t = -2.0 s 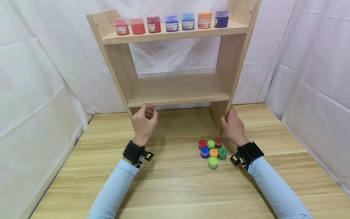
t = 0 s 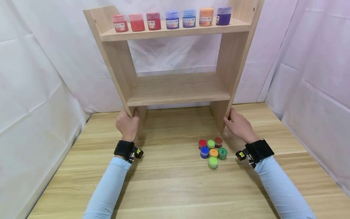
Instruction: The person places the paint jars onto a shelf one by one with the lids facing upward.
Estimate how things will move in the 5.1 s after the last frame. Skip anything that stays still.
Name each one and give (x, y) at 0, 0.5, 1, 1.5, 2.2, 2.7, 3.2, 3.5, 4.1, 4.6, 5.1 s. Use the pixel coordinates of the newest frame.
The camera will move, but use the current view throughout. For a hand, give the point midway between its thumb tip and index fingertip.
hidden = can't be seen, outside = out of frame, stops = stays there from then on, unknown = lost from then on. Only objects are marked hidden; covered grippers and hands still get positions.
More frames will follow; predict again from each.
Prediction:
small brown paint jar: (218, 142) (218, 142) (218, 142) (218, 140) (217, 140) (217, 140) (217, 140) (217, 140) (216, 137) (215, 133) (215, 131)
right hand: (225, 114) (218, 135) (215, 142) (216, 144) (216, 143) (216, 143) (216, 143) (216, 142) (216, 139) (214, 136) (214, 134)

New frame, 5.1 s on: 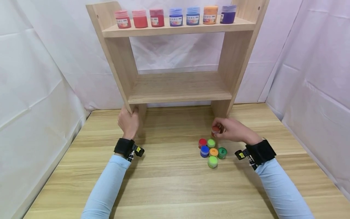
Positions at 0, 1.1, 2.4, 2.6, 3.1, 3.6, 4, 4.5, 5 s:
small brown paint jar: (216, 131) (221, 102) (217, 88) stops
right hand: (215, 133) (221, 103) (218, 86) (218, 86) (219, 88) (209, 121) (210, 132) (210, 143) (210, 144)

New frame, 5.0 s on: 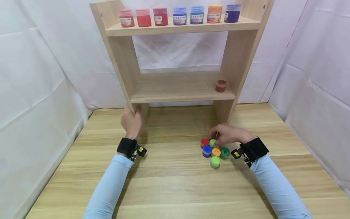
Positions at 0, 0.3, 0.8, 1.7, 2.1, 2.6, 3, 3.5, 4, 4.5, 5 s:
small light green paint jar: (213, 144) (213, 143) (213, 142) (213, 139) (213, 139) (213, 139) (213, 139) (212, 137) (212, 136) (215, 129) (210, 122)
right hand: (212, 144) (212, 145) (212, 144) (212, 141) (212, 141) (212, 141) (212, 141) (212, 139) (211, 136) (214, 130) (209, 122)

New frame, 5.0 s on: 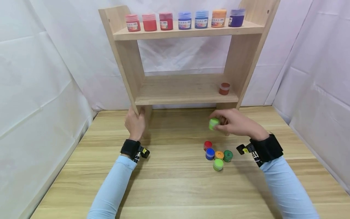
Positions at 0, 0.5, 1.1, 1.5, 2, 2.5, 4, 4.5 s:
small light green paint jar: (214, 124) (214, 99) (213, 92) stops
right hand: (213, 124) (212, 99) (212, 90) (211, 88) (212, 88) (214, 87) (211, 139) (206, 145)

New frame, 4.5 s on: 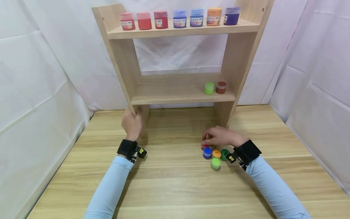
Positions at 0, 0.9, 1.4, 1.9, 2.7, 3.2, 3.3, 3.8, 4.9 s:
small red paint jar: (205, 144) (207, 141) (208, 141) (208, 140) (207, 141) (206, 139) (206, 139) (205, 138) (201, 133)
right hand: (203, 144) (203, 144) (205, 144) (206, 144) (206, 144) (205, 143) (205, 143) (204, 141) (201, 135)

